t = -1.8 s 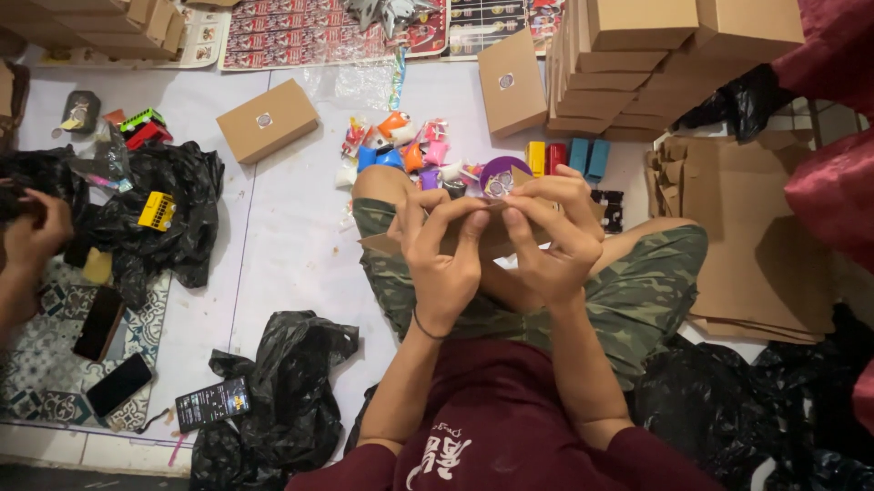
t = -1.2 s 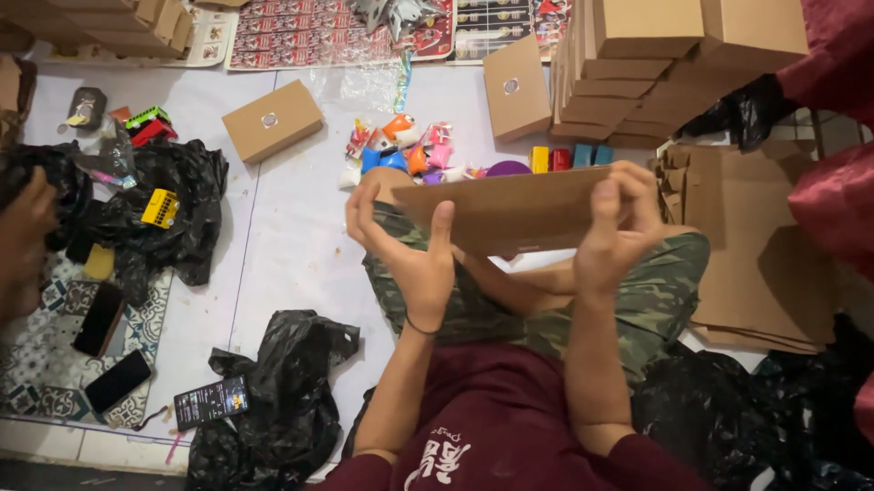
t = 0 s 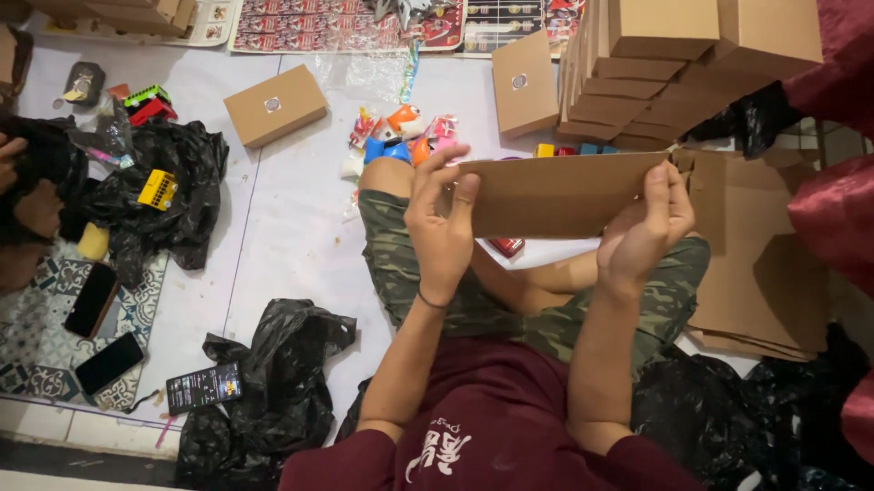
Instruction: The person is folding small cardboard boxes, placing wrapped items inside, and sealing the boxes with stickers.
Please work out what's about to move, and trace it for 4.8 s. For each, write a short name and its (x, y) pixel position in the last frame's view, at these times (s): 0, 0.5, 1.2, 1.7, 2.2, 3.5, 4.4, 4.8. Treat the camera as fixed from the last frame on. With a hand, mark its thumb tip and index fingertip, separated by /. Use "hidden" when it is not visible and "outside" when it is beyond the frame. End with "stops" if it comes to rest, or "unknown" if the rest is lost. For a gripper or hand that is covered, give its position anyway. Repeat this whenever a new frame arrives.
brown cardboard box with flaps and a round sticker: (553, 195) (580, 208) (575, 218) (579, 187) (546, 197) (441, 230) (418, 230) (416, 226)
left hand: (483, 175)/(476, 167) (529, 225)/(509, 166) (539, 232)/(526, 203) (525, 219)/(516, 190) (512, 269)/(485, 183) (329, 201)/(352, 191) (496, 240)/(499, 211) (515, 243)/(525, 230)
right hand: (662, 171)/(646, 168) (684, 166)/(669, 163) (672, 163)/(653, 158) (678, 172)/(660, 166) (646, 253)/(656, 238) (550, 217)/(552, 207) (530, 249)/(525, 228) (519, 265)/(530, 235)

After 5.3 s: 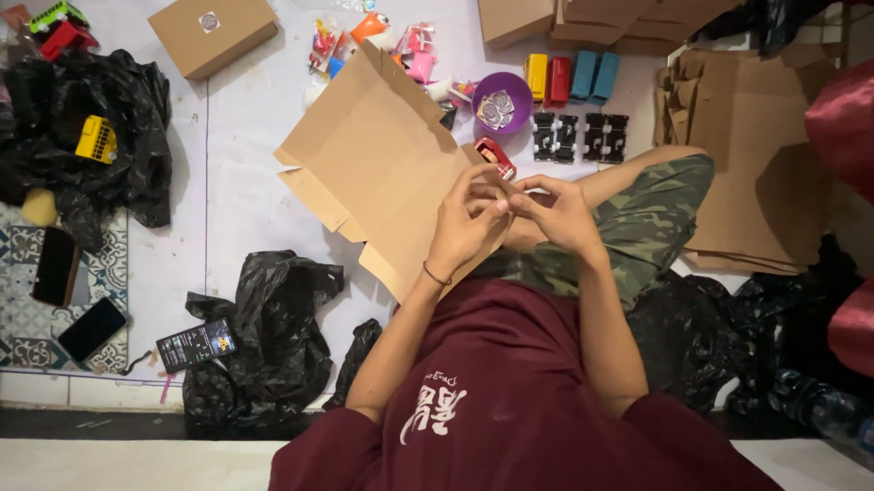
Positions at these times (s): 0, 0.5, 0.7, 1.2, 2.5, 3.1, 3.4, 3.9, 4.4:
brown cardboard box with flaps and a round sticker: (389, 166) (387, 165) (387, 165) (382, 165) (378, 167) (378, 167) (379, 167) (383, 187) (406, 203)
left hand: (508, 206)/(498, 166) (502, 204)/(485, 178) (504, 204)/(485, 180) (498, 198)/(487, 184) (491, 193)/(479, 181) (491, 192)/(481, 178) (492, 189)/(478, 170) (484, 177)/(502, 169) (358, 100)/(356, 95)
right hand: (508, 204)/(513, 189) (506, 200)/(510, 196) (502, 202)/(507, 196) (504, 198)/(499, 191) (491, 208)/(500, 191) (493, 209)/(497, 197) (493, 209)/(496, 196) (498, 198)/(511, 180) (537, 206)/(507, 165)

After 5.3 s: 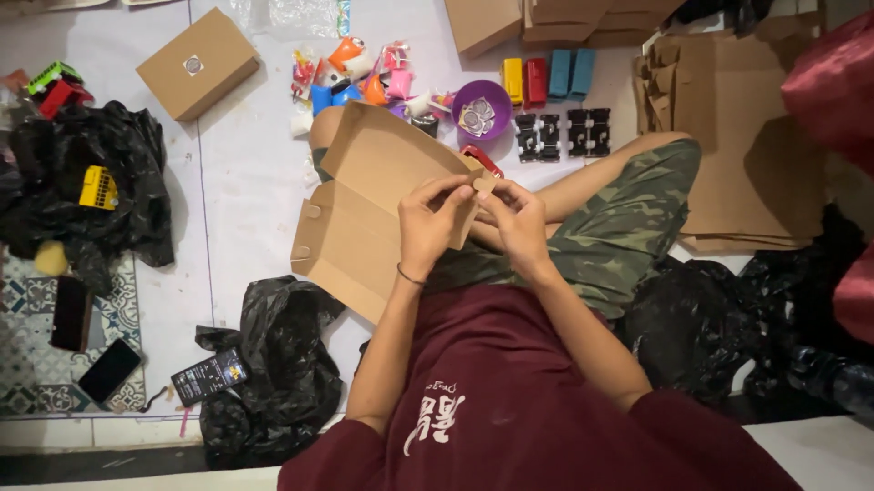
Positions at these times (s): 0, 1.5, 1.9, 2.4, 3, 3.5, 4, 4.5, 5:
brown cardboard box with flaps and a round sticker: (378, 211) (378, 213) (377, 215) (381, 216) (384, 209) (390, 182) (389, 176) (377, 189) (370, 191)
left hand: (474, 192)/(469, 178) (476, 188)/(475, 184) (476, 188)/(476, 184) (473, 198)/(484, 186) (484, 198)/(481, 181) (464, 195)/(458, 178) (447, 193)/(451, 178) (448, 230)/(452, 211) (432, 205)/(438, 203)
right hand: (477, 195)/(481, 184) (480, 197)/(489, 187) (478, 195)/(488, 186) (478, 192)/(488, 180) (479, 193)/(502, 174) (472, 193)/(490, 164) (462, 203)/(480, 185) (460, 232)/(471, 223) (443, 234)/(453, 211)

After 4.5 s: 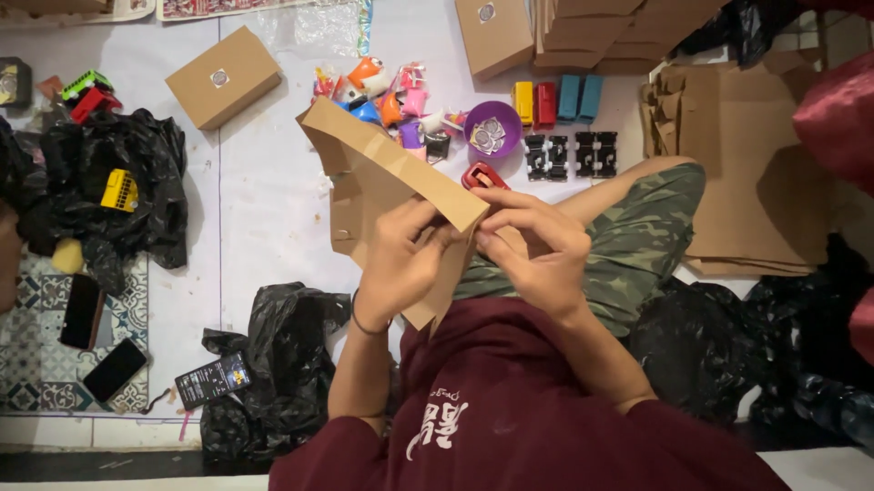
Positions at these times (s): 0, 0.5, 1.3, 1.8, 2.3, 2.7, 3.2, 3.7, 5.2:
brown cardboard box with flaps and a round sticker: (396, 188) (392, 186) (423, 176) (447, 150) (489, 143) (532, 171) (509, 221) (456, 151) (514, 205)
left hand: (462, 232)/(466, 212) (448, 204)/(454, 202) (475, 218)/(476, 218) (498, 201)/(477, 177) (507, 209)/(513, 207) (487, 239)/(493, 224) (467, 178)/(466, 175) (298, 161)/(323, 164) (510, 232)/(516, 216)
right hand: (473, 232)/(484, 224) (458, 229)/(469, 205) (483, 229)/(486, 225) (513, 204)/(543, 177) (503, 230)/(507, 183) (520, 211)/(515, 166) (523, 172)/(532, 160) (633, 239)/(640, 112) (568, 192)/(552, 209)

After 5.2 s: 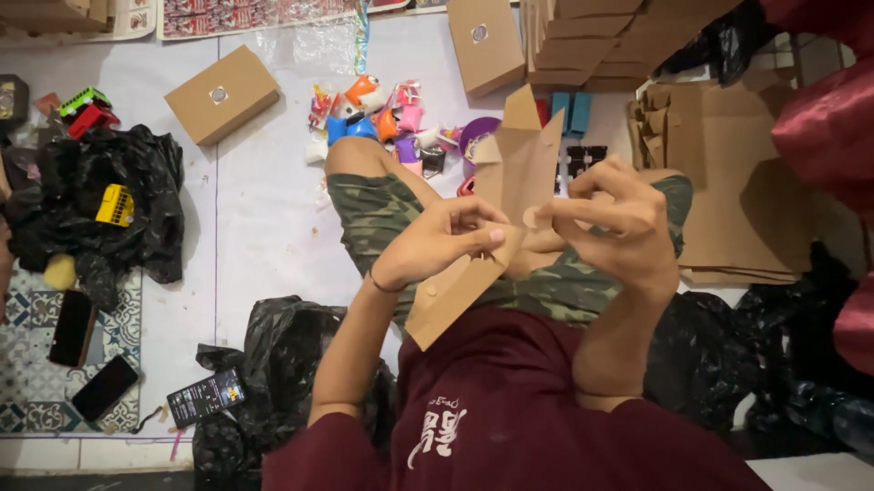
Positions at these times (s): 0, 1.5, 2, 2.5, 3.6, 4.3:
brown cardboard box with flaps and a round sticker: (503, 211) (455, 210) (456, 208) (450, 204) (444, 199) (442, 198)
left hand: (499, 238)/(505, 223) (475, 201)/(470, 198) (481, 226)/(471, 201) (477, 219)/(469, 197) (466, 212)/(458, 190) (468, 212)/(462, 192)
right hand: (554, 198)/(539, 214) (493, 219)/(504, 225) (479, 214)/(504, 218) (477, 218)/(494, 222) (479, 204)/(478, 206) (471, 205)/(470, 199)

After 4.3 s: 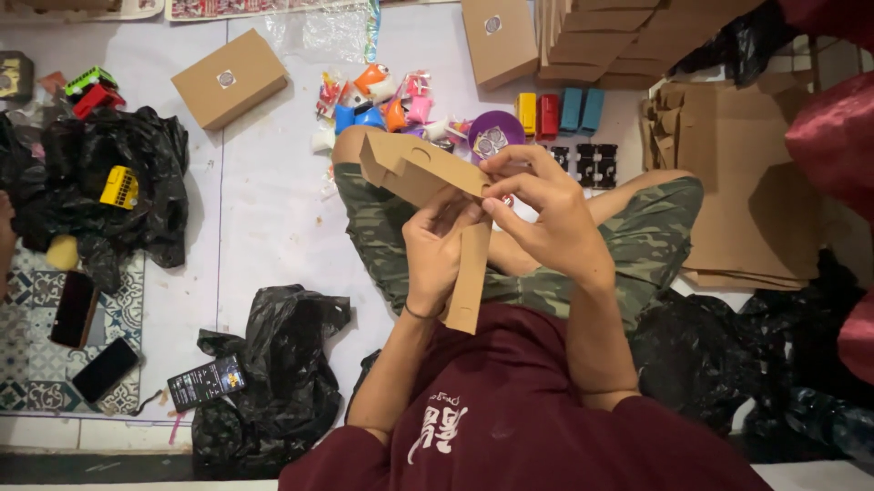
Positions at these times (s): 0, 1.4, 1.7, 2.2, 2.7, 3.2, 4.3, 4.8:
brown cardboard box with flaps and a round sticker: (453, 194) (465, 191) (482, 212) (489, 190) (473, 201) (452, 211) (437, 217) (434, 223)
left hand: (478, 208)/(473, 188) (474, 226)/(443, 183) (481, 218)/(484, 195) (500, 196)/(502, 191) (485, 247)/(497, 237) (465, 271)/(470, 253) (472, 215)/(454, 196) (467, 212)/(448, 186)
right hand: (483, 201)/(482, 195) (509, 187)/(497, 201) (522, 170)/(496, 194) (515, 170)/(499, 191) (580, 166)/(572, 96) (536, 151)/(526, 160) (487, 189)/(463, 166) (475, 195)/(464, 192)

